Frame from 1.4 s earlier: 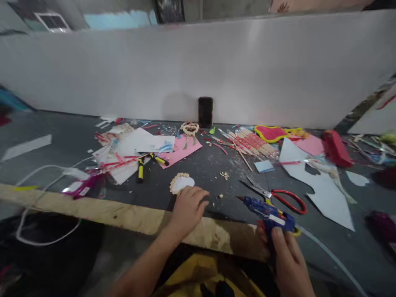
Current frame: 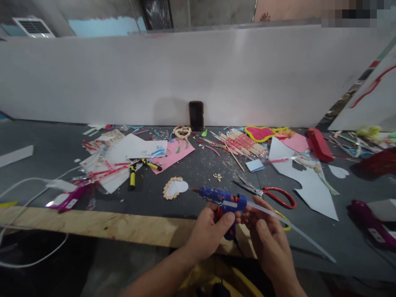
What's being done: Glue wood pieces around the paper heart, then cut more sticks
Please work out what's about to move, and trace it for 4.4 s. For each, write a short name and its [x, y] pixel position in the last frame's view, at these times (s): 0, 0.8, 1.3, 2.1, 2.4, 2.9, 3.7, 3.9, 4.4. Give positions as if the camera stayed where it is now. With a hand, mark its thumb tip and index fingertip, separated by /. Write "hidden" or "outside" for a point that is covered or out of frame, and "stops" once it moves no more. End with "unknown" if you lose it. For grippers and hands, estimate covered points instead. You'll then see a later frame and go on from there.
blue hot glue gun: [225, 202] [231, 211] [233, 214] [225, 205] [229, 209] [228, 209] [228, 209] [228, 209] [229, 213]
long translucent glue stick: [294, 228] [322, 249] [321, 253] [296, 239] [301, 244] [297, 241] stops
left hand: [234, 213]/[235, 207] [238, 226]/[238, 221] [243, 232]/[244, 231] [233, 224]/[231, 217] [235, 228]/[233, 224] [234, 228]/[234, 223] [236, 228]/[235, 223] [236, 227]/[234, 223] [238, 232]/[236, 231]
right hand: [258, 218]/[255, 200] [262, 224]/[262, 222] [262, 228]/[265, 229] [265, 238]/[269, 229] [263, 227]/[261, 222] [264, 229]/[262, 223] [264, 230]/[259, 220] [267, 231]/[260, 224] [271, 230]/[261, 226]

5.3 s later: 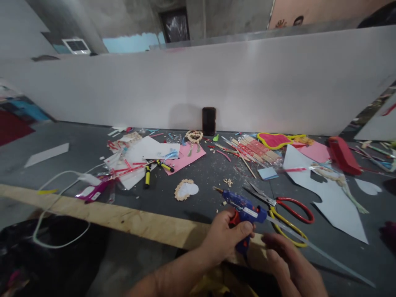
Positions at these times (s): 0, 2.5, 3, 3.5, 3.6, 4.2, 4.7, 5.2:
blue hot glue gun: [244, 210] [295, 232] [302, 228] [314, 221] [314, 221] [314, 221] [301, 220] [289, 216]
long translucent glue stick: [321, 252] [373, 289] [380, 269] [395, 259] outside outside [391, 254] [375, 256]
left hand: [252, 223]/[252, 218] [229, 204]/[230, 207] [221, 205]/[223, 209] [218, 204]/[219, 208] [217, 205]/[219, 209] [217, 208]/[219, 212] [216, 207]/[217, 211] [213, 205]/[214, 208]
right hand: [271, 254]/[266, 240] [305, 234]/[293, 236] [306, 227]/[302, 232] [327, 218]/[317, 237] [325, 218]/[316, 237] [322, 219]/[321, 227] [305, 216]/[303, 219] [290, 218]/[293, 219]

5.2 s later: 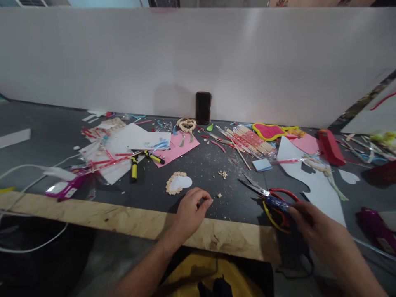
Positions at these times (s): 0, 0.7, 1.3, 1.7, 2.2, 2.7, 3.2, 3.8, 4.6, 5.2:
long translucent glue stick: [359, 243] [345, 236] stops
small cluster of glued wood pieces: [219, 196] [220, 194] [220, 193] [219, 198] [218, 205] [221, 209] [222, 214] [218, 214] [230, 207] [230, 207]
tiny cut wood piece: [212, 200] [207, 200] [212, 202] [210, 201] [215, 205] [220, 209] [221, 214] hidden hidden hidden
left hand: [209, 199]/[210, 202] [203, 199]/[205, 201] [208, 201]/[209, 204] [206, 200]/[208, 203] [213, 203]/[213, 208] [217, 206]/[217, 210] [219, 213]/[219, 211] [206, 192]/[208, 191] [215, 203]/[228, 199] [218, 177]/[219, 177]
right hand: [285, 210]/[286, 210] [222, 194]/[217, 196] [227, 193]/[220, 189] [222, 194]/[218, 196] [219, 206]/[218, 205] [223, 214]/[221, 209] [227, 218]/[224, 213] [223, 216]/[219, 217] [300, 234]/[298, 222] [310, 239]/[306, 226]

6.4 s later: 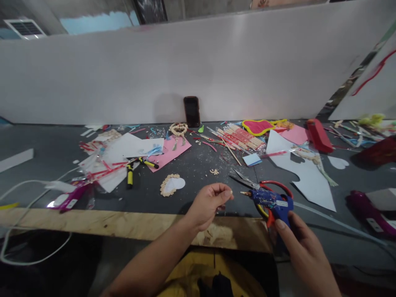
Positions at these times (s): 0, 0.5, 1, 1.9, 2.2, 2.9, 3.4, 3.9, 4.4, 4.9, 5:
blue hot glue gun: [274, 204] [267, 205] [266, 205] [271, 190] stops
long translucent glue stick: [340, 224] [331, 219] [331, 219] [334, 202] stops
small cluster of glued wood pieces: [222, 207] [222, 207] [222, 207] [222, 207] [222, 207] [219, 206] [221, 212] [222, 217] [222, 220] stops
tiny cut wood piece: [231, 193] [231, 194] [230, 195] [202, 193] [203, 196] [215, 205] [219, 211] hidden hidden hidden hidden
left hand: [234, 191]/[231, 194] [232, 192]/[229, 197] [231, 192]/[228, 196] [202, 190]/[201, 194] [203, 195]/[202, 199] [212, 202]/[214, 205] [217, 209]/[216, 210] [222, 215]/[222, 218] [220, 219]/[218, 223] stops
right hand: [275, 218]/[272, 212] [268, 220]/[266, 216] [266, 221]/[265, 213] [275, 197]/[284, 193] [236, 201]/[233, 195] [221, 208]/[219, 203] [224, 215]/[220, 210] [227, 220]/[221, 213] [226, 224]/[220, 214] [227, 225]/[222, 219] [227, 225]/[221, 220]

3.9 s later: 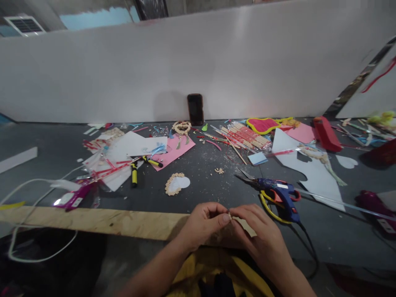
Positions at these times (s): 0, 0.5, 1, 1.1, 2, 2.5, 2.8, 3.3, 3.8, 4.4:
small cluster of glued wood pieces: [230, 217] [230, 220] [231, 221] [231, 221] [229, 222] [227, 221] [226, 221] [225, 223] [227, 204] hidden
left hand: [230, 216]/[230, 218] [229, 220]/[227, 223] [229, 220]/[228, 222] [229, 221]/[228, 223] [227, 219]/[227, 222] [225, 220]/[222, 224] [224, 218]/[224, 221] [225, 221]/[223, 225] [205, 192]/[207, 187] [204, 152]/[201, 154]
right hand: [236, 221]/[230, 214] [235, 225]/[229, 214] [237, 226]/[231, 220] [237, 226]/[230, 221] [233, 227]/[226, 218] [229, 225]/[222, 217] [231, 225]/[226, 219] [229, 227]/[223, 219] [230, 205]/[226, 202] [220, 198]/[216, 197]

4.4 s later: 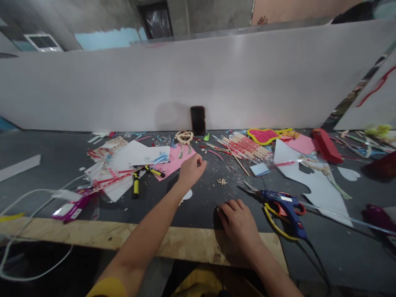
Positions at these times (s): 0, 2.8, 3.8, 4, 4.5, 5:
blue hot glue gun: [284, 204] [259, 216] [260, 218] [262, 218] [280, 198] [281, 201]
long translucent glue stick: [350, 219] [334, 246] [337, 247] [339, 248] [354, 234] [347, 249]
tiny cut wood piece: hidden [221, 200] [222, 202] [221, 202] [221, 209] [222, 215]
left hand: [206, 163]/[204, 165] [222, 200]/[221, 197] [222, 201]/[220, 200] [222, 201]/[220, 199] [221, 206]/[218, 206] [223, 213]/[220, 212]
right hand: [223, 211]/[219, 209] [259, 229]/[256, 220] [258, 234]/[255, 225] [262, 233]/[259, 224] [286, 202]/[293, 217] [254, 213]/[237, 209]

